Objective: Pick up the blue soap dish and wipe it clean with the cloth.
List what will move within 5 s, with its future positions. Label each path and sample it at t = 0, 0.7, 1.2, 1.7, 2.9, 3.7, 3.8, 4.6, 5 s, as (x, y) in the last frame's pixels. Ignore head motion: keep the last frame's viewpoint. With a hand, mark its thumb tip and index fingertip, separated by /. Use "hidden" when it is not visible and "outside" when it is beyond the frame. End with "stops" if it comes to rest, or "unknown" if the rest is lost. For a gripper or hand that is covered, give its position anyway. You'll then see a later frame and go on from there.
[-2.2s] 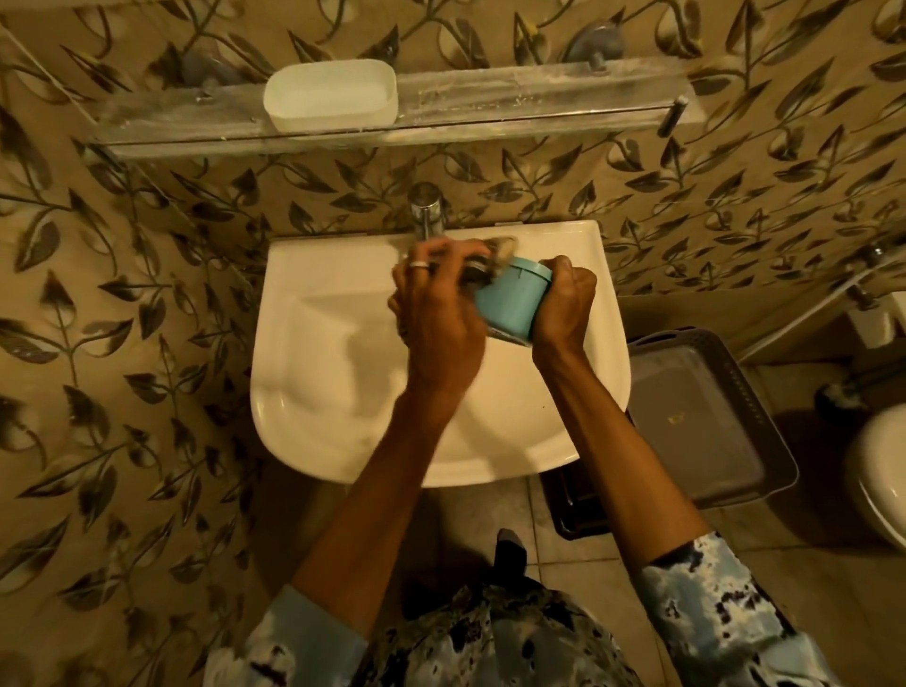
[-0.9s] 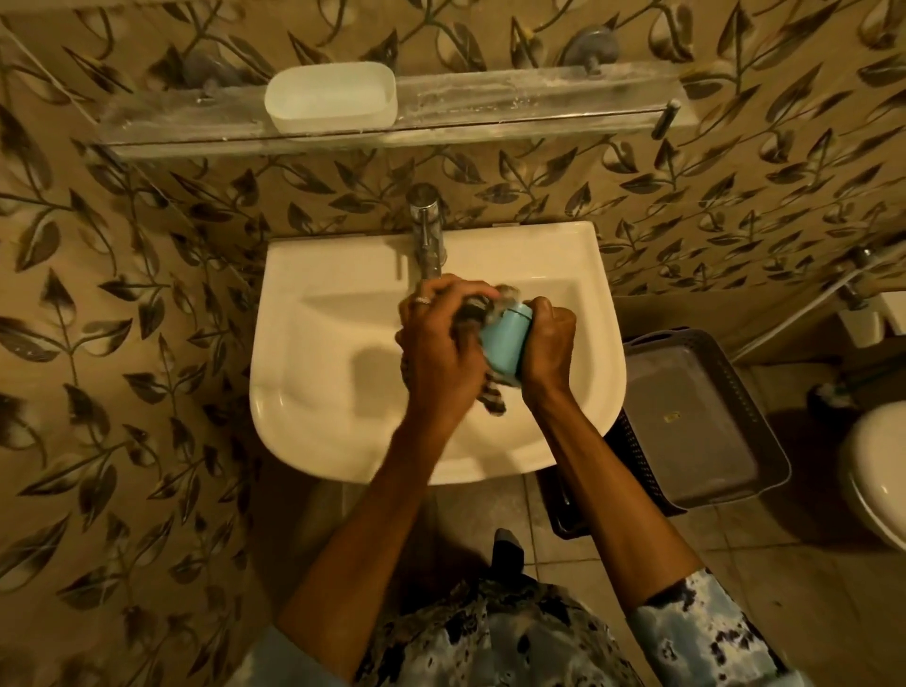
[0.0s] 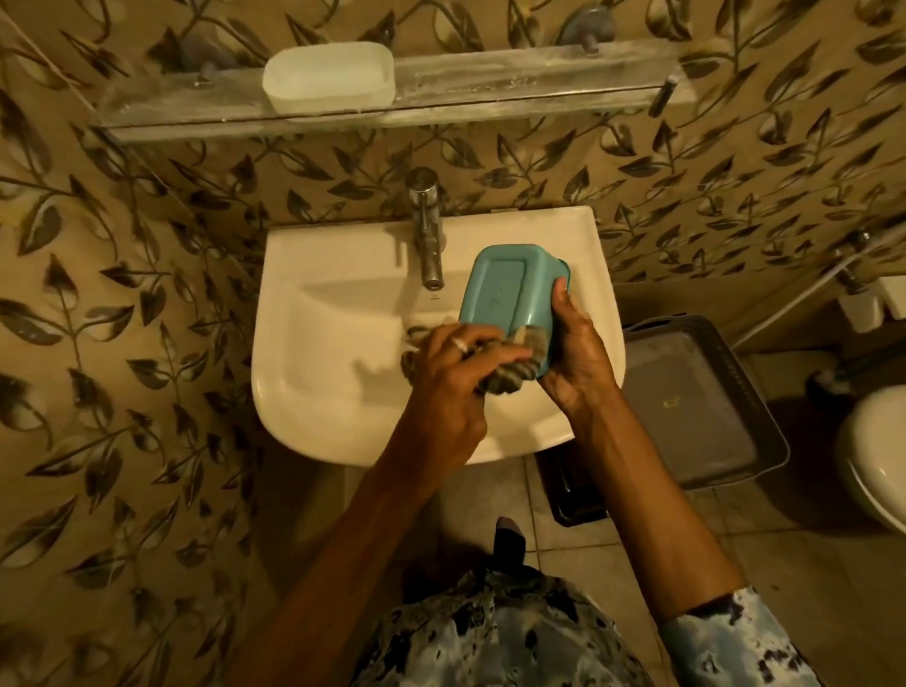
blue plastic soap dish: (510, 305) (502, 311) (530, 336) (516, 356) (476, 335) (546, 337) (529, 317) (550, 360) (523, 347)
dark checkered cloth: (498, 365) (514, 368) (489, 349) (498, 302) (424, 381) (442, 374) (472, 375) (527, 402) (544, 450)
left hand: (471, 380)/(517, 340) (509, 382)/(549, 355) (463, 355)/(501, 314) (475, 323)/(513, 282) (434, 334)/(439, 314) (527, 329)/(510, 304) (557, 356)/(550, 336) (541, 336)/(528, 333) (550, 399)/(550, 382)
right hand: (548, 274)/(516, 276) (541, 300)/(510, 302) (571, 311)/(527, 309) (553, 322)/(517, 320) (533, 318)/(484, 330) (601, 309)/(563, 307) (604, 312)/(564, 311) (589, 340)/(568, 338) (595, 345)/(564, 342)

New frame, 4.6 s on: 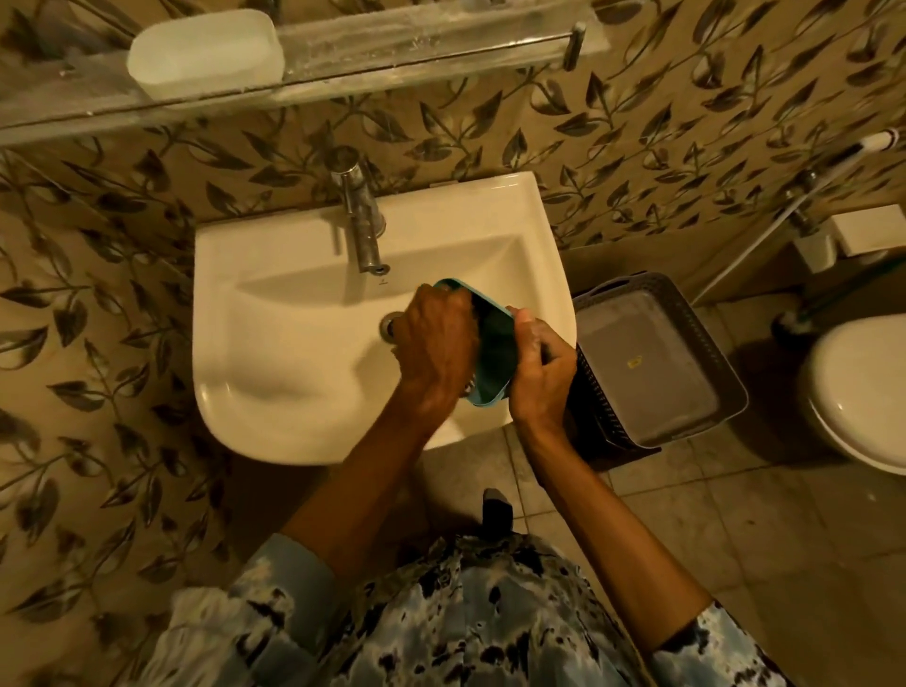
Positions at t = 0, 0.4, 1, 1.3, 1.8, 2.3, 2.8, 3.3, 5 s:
blue plastic soap dish: (484, 340) (455, 329) (476, 322) (492, 325) (482, 264) (452, 243) (457, 219) (487, 271) (443, 272)
dark checkered cloth: (469, 385) (489, 432) (498, 426) (495, 349) (483, 301) (524, 293) (533, 217) (499, 274) (491, 300)
left hand: (476, 316)/(463, 314) (490, 379)/(490, 362) (504, 351)/(491, 343) (491, 311)/(474, 298) (452, 240)/(443, 243) (517, 252)/(522, 270) (535, 215)/(524, 213) (437, 321)/(452, 295) (484, 298)/(488, 289)
right hand: (520, 316)/(501, 316) (525, 321)/(500, 320) (546, 333)/(521, 329) (545, 316)/(519, 313) (523, 239)/(490, 265) (540, 243)/(504, 272) (542, 215)/(525, 247) (518, 212)/(507, 264) (491, 224)/(471, 244)

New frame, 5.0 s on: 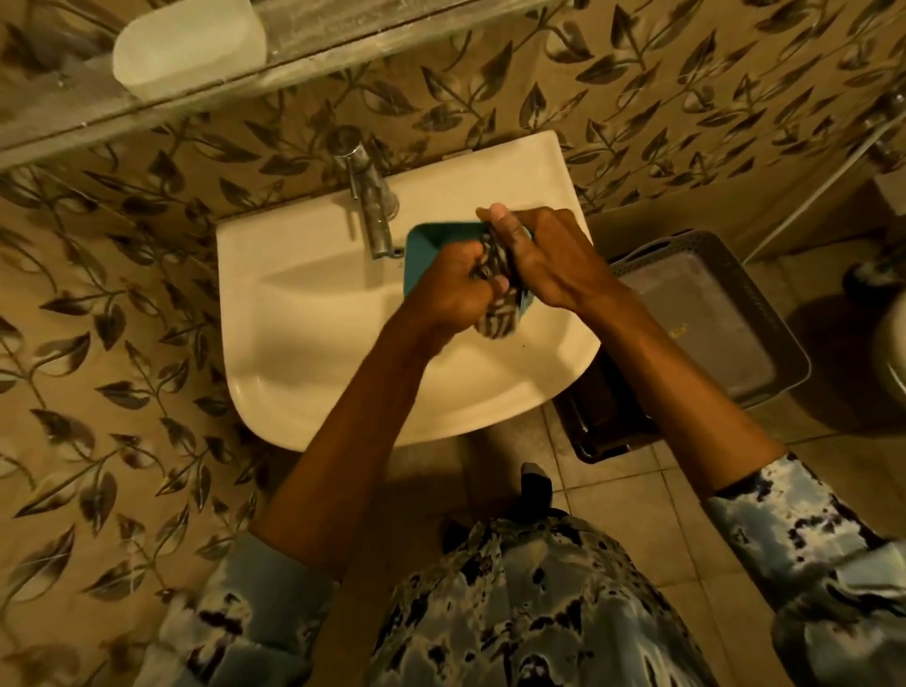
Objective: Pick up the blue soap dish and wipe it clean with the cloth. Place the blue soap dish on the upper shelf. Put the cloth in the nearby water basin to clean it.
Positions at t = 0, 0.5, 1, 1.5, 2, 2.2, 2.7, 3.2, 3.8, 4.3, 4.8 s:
blue plastic soap dish: (453, 255) (494, 283) (472, 337) (420, 315) (405, 207) (377, 128) outside outside outside stops
dark checkered cloth: (497, 288) (377, 300) (286, 189) (279, 222) stops
left hand: (498, 279)/(503, 269) (386, 297)/(393, 284) (280, 192)/(280, 186) (308, 243)/(298, 248) (370, 260)/(317, 183) (330, 179)/(262, 97) outside outside (287, 12)/outside (280, 19)/outside (324, 265)/(292, 242)
right hand: (499, 198)/(482, 221) (514, 228)/(510, 252) (488, 281)/(478, 297) (439, 254)/(440, 285) (422, 117)/(430, 153) outside/(401, 56) outside outside outside (392, 2)/outside (502, 206)/(517, 177)

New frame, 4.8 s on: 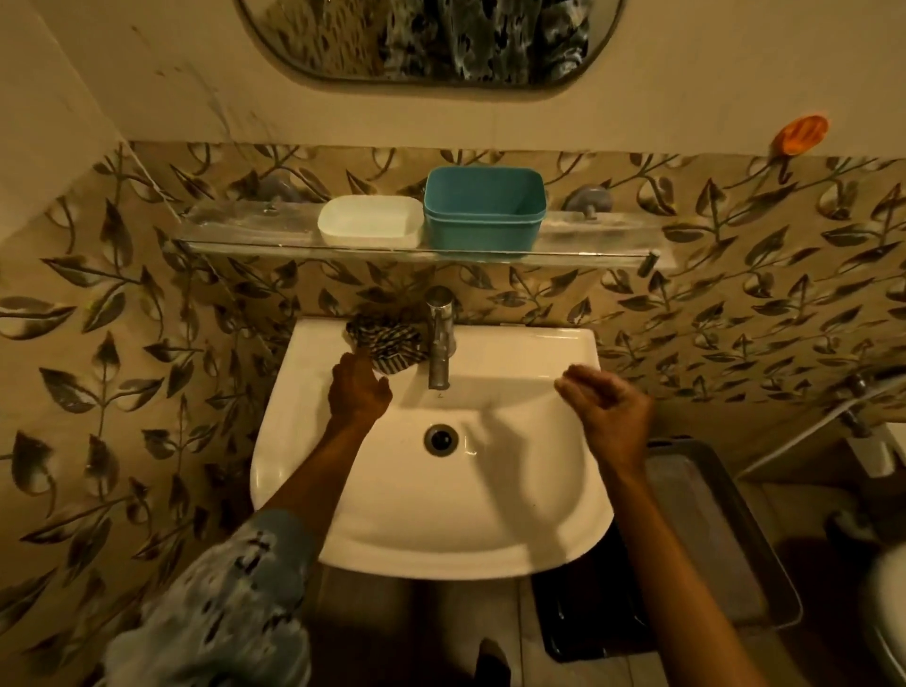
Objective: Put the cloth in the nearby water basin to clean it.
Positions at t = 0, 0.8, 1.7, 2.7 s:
dark checkered cloth: (389, 341) (389, 372) (485, 467) (777, 445)
left hand: (385, 382)/(365, 356) (387, 362)/(389, 357) (484, 340)/(516, 325) (726, 420)/(720, 412)
right hand: (558, 386)/(573, 368) (479, 445)/(486, 431) (550, 387)/(547, 382) (794, 421)/(780, 417)

